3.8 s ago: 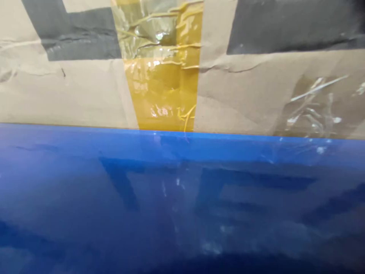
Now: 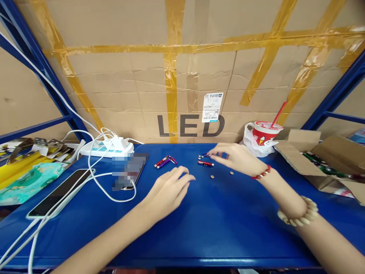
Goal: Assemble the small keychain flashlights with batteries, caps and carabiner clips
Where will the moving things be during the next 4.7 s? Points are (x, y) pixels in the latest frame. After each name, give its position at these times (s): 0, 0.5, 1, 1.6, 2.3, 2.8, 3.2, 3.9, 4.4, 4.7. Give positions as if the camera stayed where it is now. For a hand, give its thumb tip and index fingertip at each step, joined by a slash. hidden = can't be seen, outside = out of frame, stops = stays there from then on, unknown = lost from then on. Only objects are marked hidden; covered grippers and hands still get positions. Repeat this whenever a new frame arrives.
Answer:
blue keychain flashlight body: (180, 175) (179, 168) (189, 167) (190, 170) (190, 174) (185, 168) (187, 170) stops
silver button battery: (212, 177) (206, 174) (199, 172) (195, 170) hidden hidden hidden hidden hidden hidden
silver button battery: (232, 173) (232, 173) (232, 173) (232, 173) (232, 173) (232, 173) (219, 170) (197, 169) hidden hidden
left hand: (189, 186)/(195, 183) (182, 170)/(184, 169) (191, 170)/(194, 168) (193, 173)/(197, 172) (193, 178)/(195, 176) (191, 172)/(190, 169) (192, 172)/(193, 170) (196, 177)/(196, 172) stops
right hand: (213, 156)/(209, 157) (212, 176)/(210, 178) (201, 172)/(199, 173) (198, 172)/(196, 173) (197, 180)/(194, 181) (224, 166)/(227, 165) (223, 173)/(220, 173) (201, 171)/(197, 170) (200, 174)/(193, 172) (201, 176)/(193, 173)

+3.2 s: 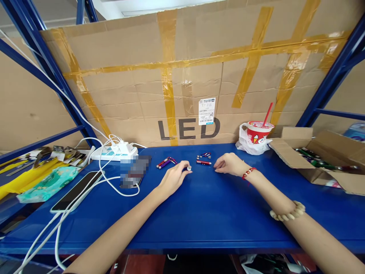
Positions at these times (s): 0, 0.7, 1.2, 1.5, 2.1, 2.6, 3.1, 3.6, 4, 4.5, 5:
silver button battery: (215, 168) (193, 167) hidden hidden hidden hidden hidden hidden hidden hidden hidden
silver button battery: (231, 159) (231, 159) (231, 159) (231, 159) hidden hidden (191, 170) (192, 168) (191, 169) hidden hidden
right hand: (218, 170)/(216, 170) (196, 168)/(193, 167) (195, 171)/(189, 169) (197, 173)/(189, 170) (214, 155)/(211, 152) (229, 159)/(232, 159) (192, 170)/(191, 171) (194, 169)/(194, 170) (193, 170)/(193, 171) (192, 174)/(192, 175) (239, 144)/(241, 145)

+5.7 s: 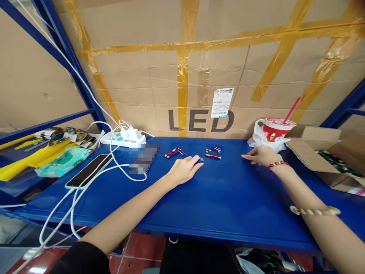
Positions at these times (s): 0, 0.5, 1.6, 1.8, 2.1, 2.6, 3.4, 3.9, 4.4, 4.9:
blue keychain flashlight body: (198, 161) (203, 168) (201, 164) (203, 166) (203, 167) (202, 164) (193, 157) (195, 160) (194, 161) (199, 165)
silver button battery: hidden hidden hidden hidden hidden hidden (213, 178) (213, 178) (213, 178) (205, 168)
silver flashlight end cap: (232, 155) (214, 154) (206, 161) (208, 165) (207, 166) (207, 163) (267, 216) hidden hidden hidden
left hand: (202, 163)/(200, 163) (205, 170)/(204, 168) (203, 164)/(206, 166) (205, 167)/(207, 168) (205, 169)/(207, 166) (204, 164)/(210, 164) (197, 158)/(198, 158) (200, 160)/(201, 160) (199, 162)/(200, 161) (202, 166)/(204, 164)
right hand: (242, 156)/(247, 160) (212, 155)/(216, 155) (206, 162)/(204, 159) (206, 165)/(208, 167) (204, 169)/(209, 171) (204, 163)/(211, 170) (229, 145)/(226, 149) (244, 199)/(245, 202) (213, 181)/(210, 177) (208, 168)/(206, 171)

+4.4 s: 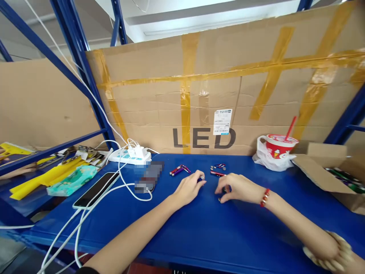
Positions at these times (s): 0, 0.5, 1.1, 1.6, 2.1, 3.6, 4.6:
blue keychain flashlight body: (200, 180) (204, 184) (204, 184) (204, 181) (203, 184) (207, 184) (208, 186)
silver button battery: (220, 199) (211, 187) (209, 181) hidden hidden hidden hidden
left hand: (204, 180)/(205, 180) (208, 185)/(210, 183) (209, 185)/(210, 181) (208, 184)/(210, 180) (209, 185)/(208, 182) (210, 184)/(214, 184) (209, 187)/(214, 187)
right hand: (220, 201)/(216, 197) (214, 187)/(212, 190) (213, 183)/(210, 184) (216, 177)/(213, 179) (222, 187)/(223, 187) (213, 180)/(211, 182) (209, 186)/(213, 191)

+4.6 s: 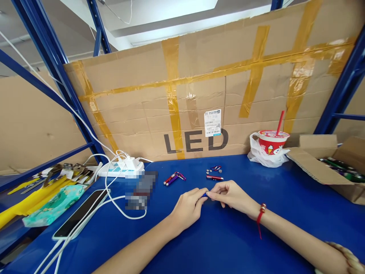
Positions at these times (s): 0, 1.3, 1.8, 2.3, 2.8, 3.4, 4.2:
blue keychain flashlight body: (204, 195) (205, 200) (203, 196) (200, 192) (199, 191) (201, 195) (197, 190)
silver flashlight end cap: (207, 193) (212, 198) (210, 192) (215, 178) hidden hidden (232, 180)
left hand: (205, 196)/(211, 194) (207, 201)/(209, 204) (207, 197)/(210, 194) (204, 192)/(206, 183) (204, 191)/(206, 185) (207, 196)/(208, 192) (203, 191)/(203, 188)
right hand: (205, 196)/(210, 199) (208, 199)/(211, 203) (208, 194)/(212, 198) (215, 176)/(216, 181) (224, 174)/(219, 168) (228, 171)/(227, 175) (232, 175)/(234, 175)

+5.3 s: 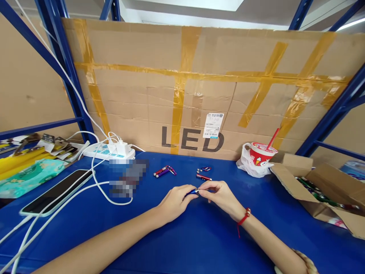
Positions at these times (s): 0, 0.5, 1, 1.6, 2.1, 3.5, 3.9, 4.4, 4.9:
blue keychain flashlight body: (193, 192) (194, 196) (195, 194) (193, 189) (194, 190) (189, 190) (191, 190) (190, 189) (186, 183)
silver end cap with ring: (197, 190) (199, 196) (199, 193) (198, 187) (199, 189) (198, 185) (199, 185) (197, 184) (188, 176)
small blue carabiner clip: (206, 169) (206, 169) (206, 169) (206, 169) (206, 169) hidden hidden (211, 174) (214, 172)
left hand: (196, 194)/(200, 195) (194, 197)/(200, 197) (194, 194)/(200, 194) (194, 190)/(199, 190) (195, 191)/(203, 186) (199, 188)/(199, 193) (199, 188)/(199, 194) (197, 186)/(195, 197) (195, 181)/(189, 190)
right hand: (197, 191)/(197, 193) (198, 196)/(201, 197) (195, 195)/(198, 201) (201, 189)/(199, 186) (199, 193)/(198, 188) (210, 175)/(202, 168) (208, 175)/(203, 166) (207, 173)/(205, 174) (210, 170)/(207, 172)

